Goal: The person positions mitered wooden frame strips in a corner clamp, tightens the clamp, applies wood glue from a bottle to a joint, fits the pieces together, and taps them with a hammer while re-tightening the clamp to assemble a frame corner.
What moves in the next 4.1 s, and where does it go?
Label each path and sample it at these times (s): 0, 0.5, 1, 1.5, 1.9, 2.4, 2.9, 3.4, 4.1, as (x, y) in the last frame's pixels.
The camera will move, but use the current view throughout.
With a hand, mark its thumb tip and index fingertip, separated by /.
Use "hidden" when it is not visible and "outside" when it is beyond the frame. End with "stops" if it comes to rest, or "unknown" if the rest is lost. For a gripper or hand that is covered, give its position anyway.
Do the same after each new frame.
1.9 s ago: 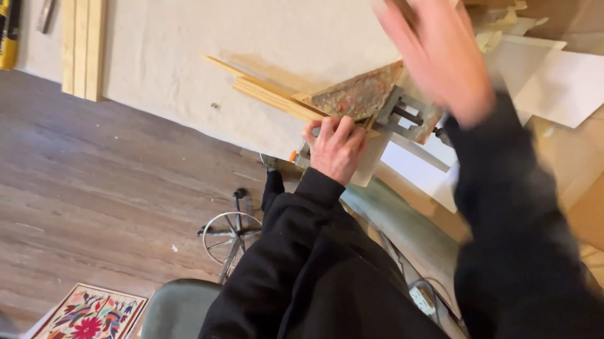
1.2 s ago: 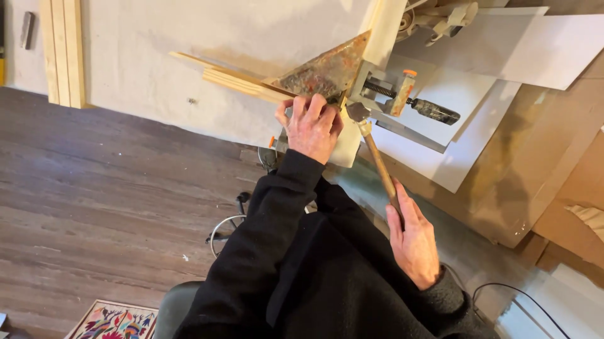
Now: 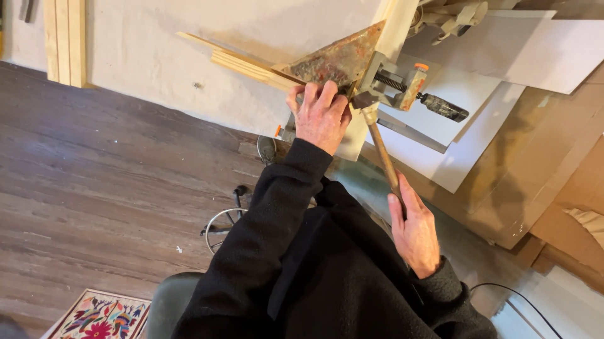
wooden-handled hammer: (381, 153) (392, 150) (387, 142) (397, 146) (368, 140) (397, 127) outside outside outside
paint-stained triangular block: (342, 60) (344, 53) (344, 51) (338, 54) (340, 50) (331, 51) (339, 62) stops
L-shaped wooden frame corner: (267, 68) (261, 66) (262, 67) (257, 70) (256, 67) (251, 71) (269, 71) stops
black clamp screw handle: (444, 107) (444, 107) (444, 107) (444, 107) (444, 107) (444, 107) hidden hidden (427, 103)
black clamp screw handle: hidden hidden hidden hidden hidden hidden (271, 161) (294, 185) (283, 173)
left hand: (346, 110)/(341, 107) (338, 115)/(333, 68) (333, 110)/(334, 47) (327, 112)/(326, 50) (326, 109)/(327, 47) (325, 110)/(323, 48) (279, 156)/(275, 153) (268, 171)/(267, 182) (296, 162)/(285, 178)
right hand: (393, 197)/(402, 173) (399, 201)/(410, 177) (385, 191)/(393, 178) (387, 193)/(392, 177) (380, 186)/(387, 176) (390, 181)/(394, 172) outside outside (408, 117)/(427, 120)

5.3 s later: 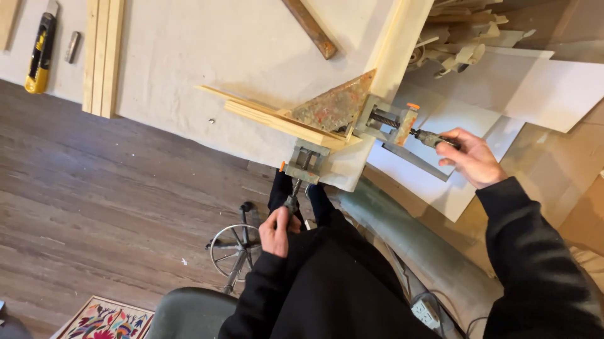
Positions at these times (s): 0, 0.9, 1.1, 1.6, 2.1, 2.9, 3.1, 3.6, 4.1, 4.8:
paint-stained triangular block: (338, 105) (338, 105) (338, 105) (338, 105) (338, 92) (336, 35) stops
L-shaped wooden frame corner: (274, 112) (274, 112) (274, 112) (274, 112) (269, 106) (285, 104) (284, 106) (288, 72) (250, 94) (296, 163)
black clamp screw handle: (438, 142) (447, 138) (442, 136) (439, 139) (437, 136) (432, 129) (432, 129) (432, 129) hidden hidden
left hand: (285, 210)/(291, 211) (284, 213)/(290, 211) (272, 208)/(296, 215) (319, 176)/(278, 151) (340, 125)/(314, 77) (320, 89)/(309, 72) (311, 101)/(302, 92) (279, 79)/(282, 30) (179, 181)/(112, 90) unknown
right hand: (441, 144)/(439, 141) (448, 146)/(443, 136) (447, 144)/(456, 129) (453, 125)/(440, 130) (461, 120)/(448, 122) (406, 68)/(418, 54) (381, 43)/(396, 42) outside (349, 130)/outside (329, 309)/(289, 219)

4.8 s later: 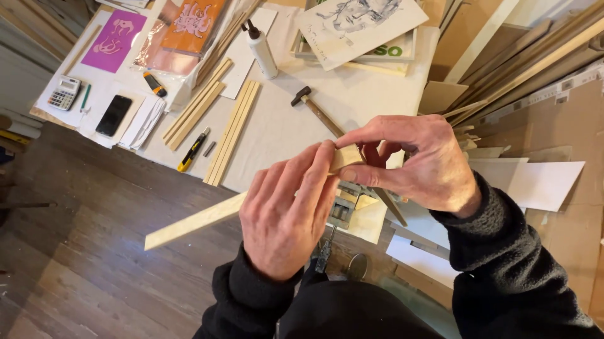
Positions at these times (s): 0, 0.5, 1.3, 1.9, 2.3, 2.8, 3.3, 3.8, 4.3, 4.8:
L-shaped wooden frame corner: (335, 162) (335, 164) (337, 172) (322, 167) (331, 155) (331, 153) (332, 154) (334, 158) (335, 160) (338, 164)
left hand: (342, 178)/(323, 141) (337, 179)/(325, 146) (334, 184)/(323, 154) (320, 182)/(305, 153) (326, 175)/(321, 151) (324, 170)/(328, 148) (326, 171)/(328, 153) (330, 175)/(327, 155) (327, 178)/(327, 157) (329, 183)/(330, 162)
right hand: (347, 177)/(339, 145) (372, 177)/(368, 138) (439, 180)/(411, 188) (394, 201)/(405, 192) (351, 176)/(349, 150) (351, 171)/(345, 149) (349, 170)/(344, 150) (347, 176)/(349, 150) (340, 180)/(346, 152) (357, 157)/(368, 119)

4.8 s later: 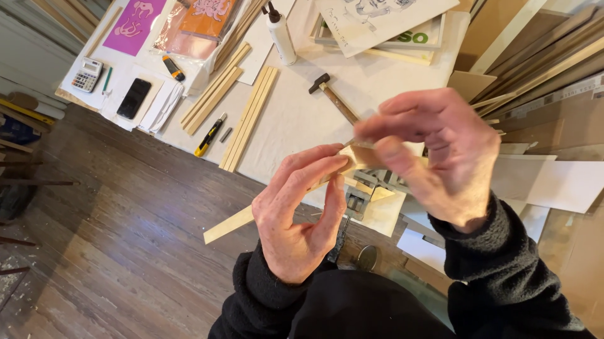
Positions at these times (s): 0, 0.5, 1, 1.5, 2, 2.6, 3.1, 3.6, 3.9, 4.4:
L-shaped wooden frame corner: (351, 156) (349, 155) (345, 157) (330, 166) (227, 143) (225, 99) (227, 95) (225, 92) (217, 97) (217, 97)
short mitered wooden strip: (215, 102) (215, 102) (215, 102) (215, 102) (215, 102) (215, 102) (215, 102) (215, 102) (215, 102) (162, 52)
left hand: (340, 176)/(341, 154) (336, 174)/(334, 151) (335, 176)/(334, 156) (323, 186)/(322, 170) (213, 219)/(203, 211) (236, 189)/(226, 185) (241, 188)/(233, 185) (240, 187)/(232, 185) (229, 186)/(221, 183) (219, 100)/(215, 92)
right hand: (371, 150)/(386, 109) (428, 167)/(428, 161) (366, 171)/(367, 157) (352, 178)/(348, 165) (219, 210)/(204, 206) (231, 173)/(226, 172) (232, 173)/(228, 171) (235, 145)/(245, 131) (241, 152)/(247, 141) (280, 214)/(274, 229)

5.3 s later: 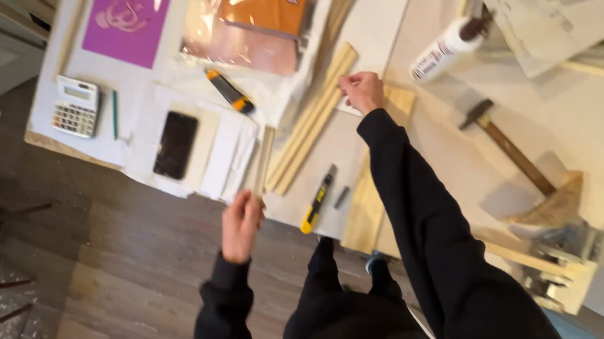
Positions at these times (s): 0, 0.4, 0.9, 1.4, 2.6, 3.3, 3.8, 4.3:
short mitered wooden strip: (261, 174) (258, 166) (349, 115) (428, 121) (489, 178) (484, 159) (465, 211) (444, 235)
long mitered wooden strip: (314, 127) (321, 100) (356, 118) (414, 115) (404, 148) (440, 172) (424, 205) (417, 223)
left hand: (255, 194)/(263, 194) (250, 191)/(259, 185) (325, 143)/(336, 148) (393, 143)/(398, 149) (430, 140)/(436, 116) (487, 203)/(510, 149) (465, 238)/(490, 190) (478, 248)/(522, 232)
right hand: (341, 75)/(346, 83) (351, 64)/(351, 69) (377, 99)/(384, 95) (434, 153)/(433, 140) (461, 230)/(482, 207) (407, 215)/(422, 197) (519, 213)/(516, 203) (525, 248)/(538, 228)

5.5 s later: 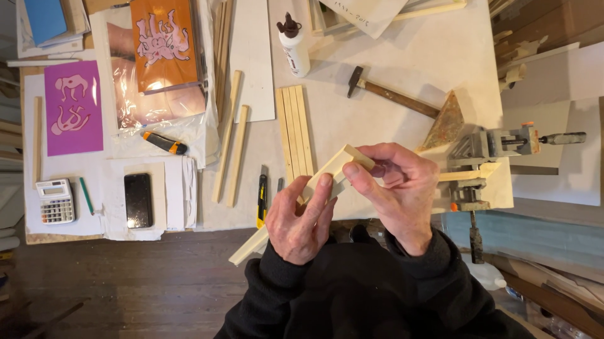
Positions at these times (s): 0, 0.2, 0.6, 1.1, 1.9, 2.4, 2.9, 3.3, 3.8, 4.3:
short mitered wooden strip: (307, 205) (306, 207) (303, 210) (304, 211) (302, 212) (240, 291) (239, 306) (268, 281) (283, 285) (287, 292)
long mitered wooden strip: (293, 205) (289, 207) (287, 208) (286, 210) (283, 210) (224, 302) (223, 319) (249, 292) (263, 289) (267, 287)
white glue bottle: (294, 51) (294, 51) (294, 51) (294, 51) (294, 51) (300, 67) (343, 81) (384, 109) (465, 163) (454, 157)
left hand: (331, 197)/(327, 175) (326, 199)/(320, 174) (336, 191)/(322, 171) (339, 190)/(324, 173) (334, 189)/(322, 172) (260, 262)/(244, 249) (262, 262)/(246, 248) (297, 243)/(284, 226) (318, 253)/(305, 232) (332, 278)/(328, 248)
right hand: (350, 171)/(354, 151) (347, 171)/(351, 152) (338, 180)/(346, 157) (339, 182)/(346, 166) (345, 184)/(353, 155) (323, 65)/(287, 71) (360, 49)/(344, 56) (453, 140)/(452, 122) (550, 141)/(481, 116) (555, 123)/(462, 121)

